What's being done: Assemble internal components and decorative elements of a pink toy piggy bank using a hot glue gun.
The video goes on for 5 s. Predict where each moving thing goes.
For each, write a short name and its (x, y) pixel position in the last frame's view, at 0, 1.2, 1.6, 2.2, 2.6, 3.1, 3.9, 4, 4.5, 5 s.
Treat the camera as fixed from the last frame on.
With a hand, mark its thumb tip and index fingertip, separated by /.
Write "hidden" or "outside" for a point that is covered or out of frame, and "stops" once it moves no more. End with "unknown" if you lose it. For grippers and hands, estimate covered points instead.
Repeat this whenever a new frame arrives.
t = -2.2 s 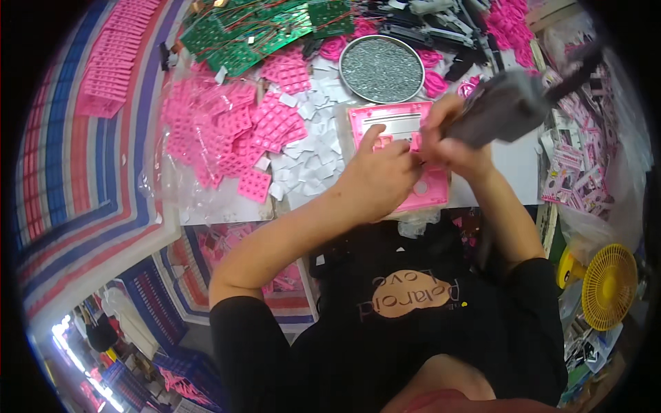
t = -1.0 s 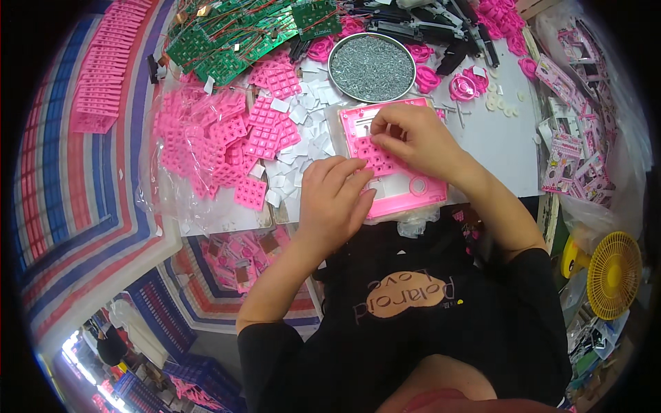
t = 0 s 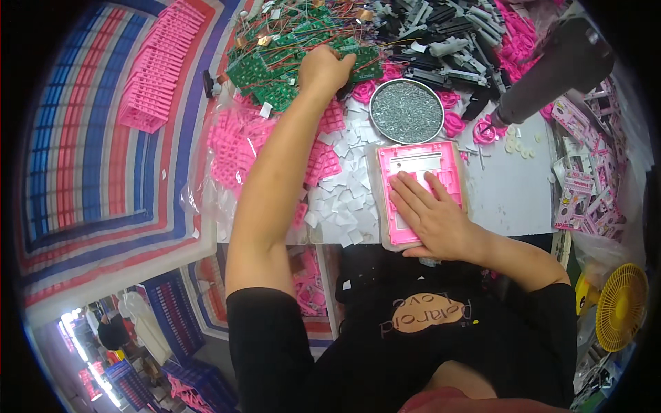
brown-backed circuit board with wires: (358, 62) outside (367, 70) (395, 159) (364, 180) (363, 192) (378, 231) (395, 241) (415, 220) (408, 191)
left hand: (347, 56)/(334, 60) outside (356, 103)/(356, 99) (390, 237)/(387, 217) (358, 205)/(362, 164) (350, 196)/(368, 169) (373, 239)/(377, 226) (391, 250)/(393, 240) (405, 266)/(409, 231) (386, 274)/(385, 237)
right hand: (406, 252)/(395, 193) (400, 188)/(395, 176) (379, 100)/(360, 82) (408, 136)/(381, 130) (380, 170)/(358, 154) (410, 154)/(387, 171) (518, 249)/(509, 246) (540, 231)/(552, 208) (422, 216)/(409, 192) (407, 181)/(397, 166)

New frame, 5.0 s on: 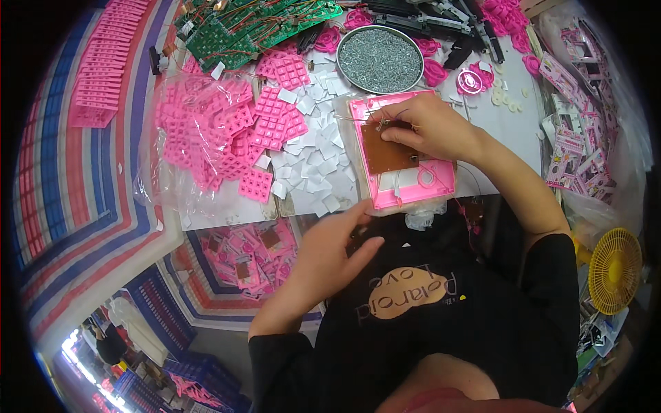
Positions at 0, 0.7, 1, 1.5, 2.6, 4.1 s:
grey electric screwdriver: hidden hidden hidden hidden (485, 15) (493, 92)
left hand: (373, 243)/(366, 201) (389, 204)/(385, 173) (379, 196)/(381, 171) (389, 35)/(380, 32) (390, 160)/(386, 158) (389, 167)/(387, 166)
right hand: (386, 136)/(373, 120) (401, 193)/(391, 154) (397, 191)/(393, 153) (395, 192)/(392, 157) outside (400, 119)/(407, 101)

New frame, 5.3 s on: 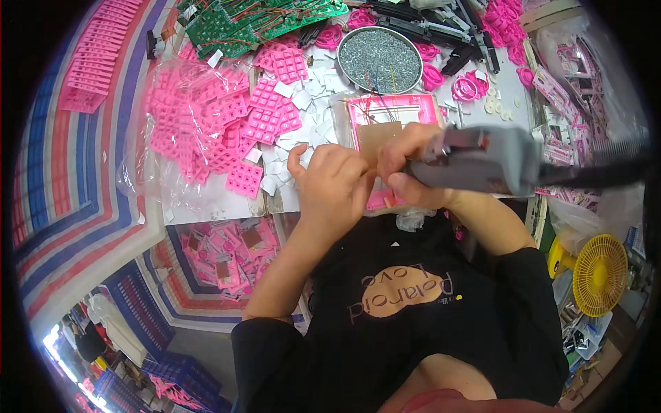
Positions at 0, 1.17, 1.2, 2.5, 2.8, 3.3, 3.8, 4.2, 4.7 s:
grey electric screwdriver: (483, 161) (421, 54) (423, 52) hidden hidden (487, 46) stops
left hand: (370, 168)/(363, 174) (385, 193)/(386, 188) (383, 191)/(384, 185) (375, 171)/(370, 162) (377, 172)/(373, 163) (378, 171)/(374, 163) (373, 173)/(371, 164) (376, 174)/(374, 166) (377, 173)/(377, 167)
right hand: (386, 181)/(391, 162) (343, 118)/(349, 103) (346, 118)/(346, 99) (394, 160)/(376, 136) (395, 158)/(376, 136) (394, 160)/(377, 141) (396, 160)/(379, 142) (393, 160)/(380, 142) (393, 171)/(394, 162)

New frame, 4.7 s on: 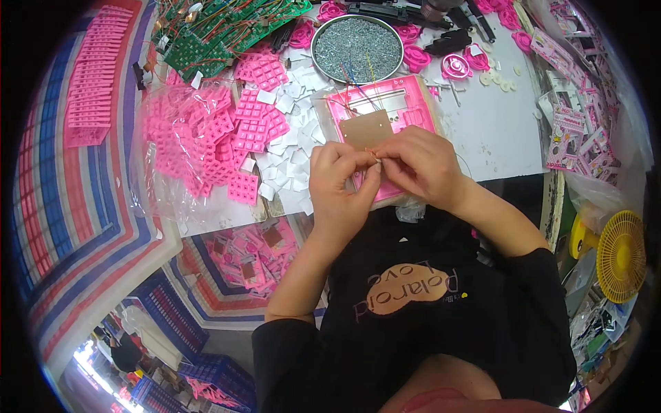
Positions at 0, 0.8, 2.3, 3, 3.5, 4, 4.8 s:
left hand: (370, 166)/(368, 160) (369, 169)/(371, 158) (406, 184)/(405, 174) (403, 195)/(414, 186) (402, 206)/(427, 186) (370, 155)/(370, 141) (372, 92)/(364, 87)
right hand: (386, 163)/(383, 153) (391, 186)/(385, 176) (430, 182)/(425, 170) (433, 187)/(436, 177) (453, 204)/(439, 183) (378, 100)/(386, 99) (379, 143)/(363, 128)

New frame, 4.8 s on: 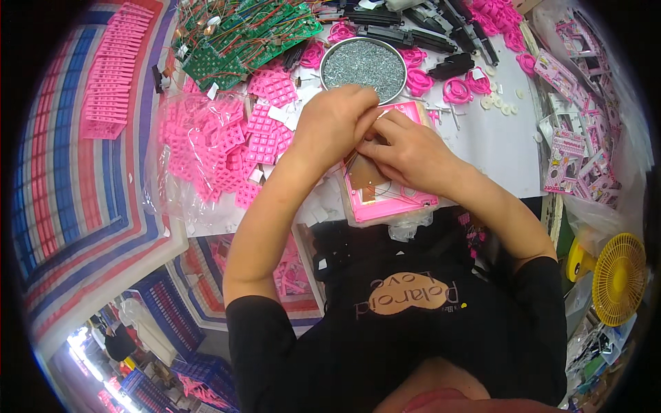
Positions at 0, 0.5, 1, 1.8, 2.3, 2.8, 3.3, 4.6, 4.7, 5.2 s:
left hand: (375, 115)/(367, 109) (346, 107)/(339, 113) (352, 111)/(347, 112) (371, 123)/(369, 118) (384, 137)/(381, 136) (385, 136)/(378, 130) (381, 131)/(377, 125) (339, 125)/(325, 108) (342, 123)/(322, 97) (371, 123)/(360, 93)
right hand: (378, 163)/(364, 149) (355, 115)/(357, 107) (389, 129)/(390, 121) (390, 146)/(384, 137) (405, 167)/(409, 163) (411, 152)/(405, 144) (403, 148)/(401, 140) (374, 128)/(368, 116) (345, 124)/(346, 109) (372, 119)/(379, 111)

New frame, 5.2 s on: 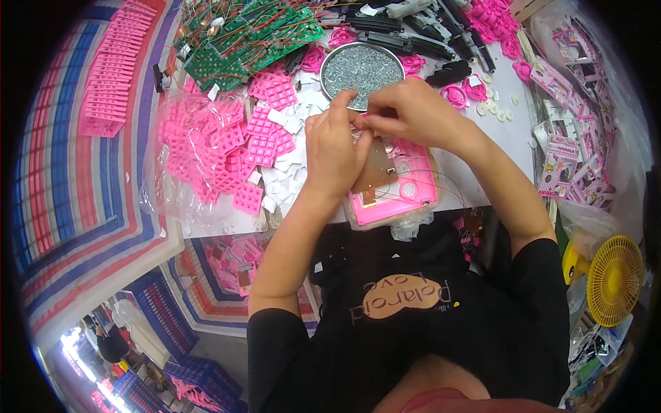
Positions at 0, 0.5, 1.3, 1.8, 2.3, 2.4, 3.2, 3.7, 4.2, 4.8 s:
black and grey plastic mechanism: hidden hidden hidden (406, 6) (368, 161) (370, 159) (369, 159) (372, 168) stops
left hand: (369, 128)/(358, 97) (360, 139)/(358, 136) (354, 147)/(354, 143) (351, 147)/(349, 143) (350, 148)/(349, 146) (350, 147)/(349, 145) (353, 153)/(351, 146) (357, 166)/(359, 158) (361, 157)/(356, 154) (360, 157)/(357, 150)
right hand: (370, 124)/(377, 116) (387, 148)/(378, 127) (407, 143)/(391, 122) (407, 10)/outside (388, 151)/(404, 119) (400, 160)/(399, 124) (388, 173)/(374, 139) (394, 176)/(373, 154) (393, 178)/(375, 156) (391, 177)/(375, 147)

